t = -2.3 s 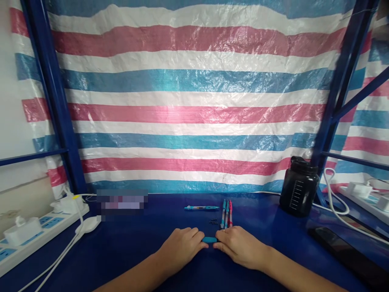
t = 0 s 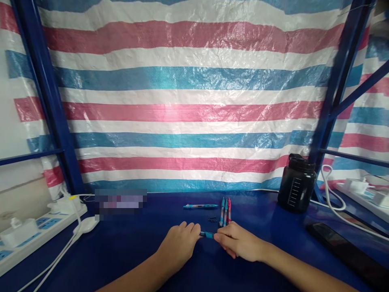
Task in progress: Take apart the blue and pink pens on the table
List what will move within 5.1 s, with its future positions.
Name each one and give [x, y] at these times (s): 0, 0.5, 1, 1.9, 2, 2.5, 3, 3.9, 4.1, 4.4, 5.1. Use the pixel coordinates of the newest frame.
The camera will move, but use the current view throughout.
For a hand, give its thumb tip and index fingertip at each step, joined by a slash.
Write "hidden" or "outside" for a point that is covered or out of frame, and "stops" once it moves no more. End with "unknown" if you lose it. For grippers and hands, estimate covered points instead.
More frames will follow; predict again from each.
blue pen: [204, 234] [202, 231] [204, 226] [237, 221] [237, 221] [235, 215] stops
blue pen: [201, 207] [201, 207] [201, 207] [201, 207] [201, 207] [197, 208] [190, 216] [205, 239] [206, 243] stops
left hand: [196, 234]/[195, 238] [197, 233]/[195, 239] [199, 231]/[198, 234] [188, 219]/[192, 213] [188, 219]/[191, 211] [190, 218]/[192, 213] [185, 221]/[185, 224] [201, 245]/[195, 246] [205, 249]/[197, 249] stops
right hand: [213, 240]/[226, 253] [215, 259]/[222, 259] [215, 256]/[205, 245] [236, 207]/[236, 211] [236, 209]/[235, 213] [226, 235]/[219, 235] [216, 269]/[212, 267] [213, 244]/[214, 247] [212, 249]/[215, 251] stops

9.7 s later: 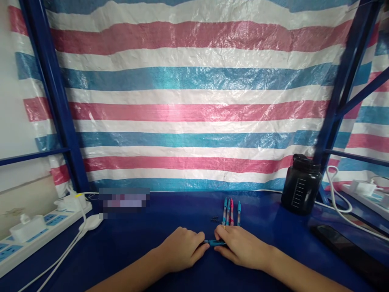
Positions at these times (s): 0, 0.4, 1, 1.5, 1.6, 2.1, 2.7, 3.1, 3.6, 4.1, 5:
blue pen: [208, 243] [207, 243] [205, 245] [206, 241] [207, 243] [206, 238] [203, 233] [204, 234] [205, 231] [208, 238] [204, 233]
left hand: [206, 246]/[198, 249] [206, 248]/[198, 250] [208, 247]/[194, 251] [200, 247]/[198, 250] [198, 247]/[198, 250] [197, 242]/[196, 245] [195, 237]/[194, 241] [195, 237]/[195, 240] [197, 238]/[196, 243] [198, 243]/[198, 247] [197, 237]/[195, 244]
right hand: [217, 248]/[218, 244] [216, 246]/[219, 249] [217, 252]/[214, 246] [227, 250]/[218, 248] [227, 248]/[220, 249] [220, 241]/[222, 245] [223, 240]/[220, 240] [218, 258]/[221, 258] [227, 268]/[224, 266] [224, 272]/[223, 270] [223, 242]/[219, 236]

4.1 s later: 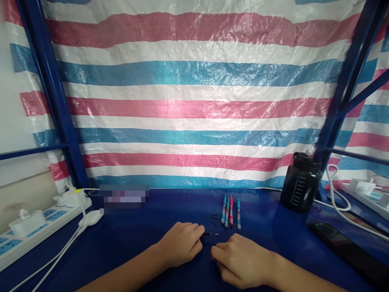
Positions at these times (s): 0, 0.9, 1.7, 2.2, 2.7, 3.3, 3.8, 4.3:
right hand: [222, 266]/[221, 264] [222, 237]/[218, 232] [222, 238]/[219, 229] [221, 237]/[218, 226] [223, 240]/[222, 243] [226, 245]/[220, 242] [226, 243]/[220, 240] [222, 243]/[216, 240]

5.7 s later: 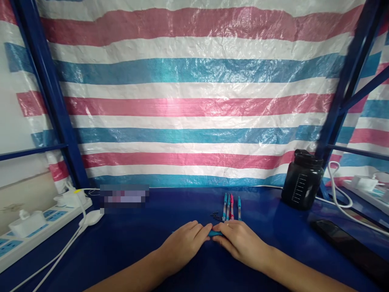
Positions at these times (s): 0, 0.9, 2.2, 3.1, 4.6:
blue pen: [212, 234] [209, 235] [208, 234] [210, 237] [206, 226]
left hand: [208, 239]/[211, 230] [209, 239]/[208, 232] [210, 240]/[207, 234] [211, 241]/[211, 232] [206, 227]/[207, 231]
right hand: [216, 240]/[213, 238] [216, 231]/[218, 245] [215, 235]/[221, 246] [213, 229]/[223, 252] [215, 238]/[222, 245]

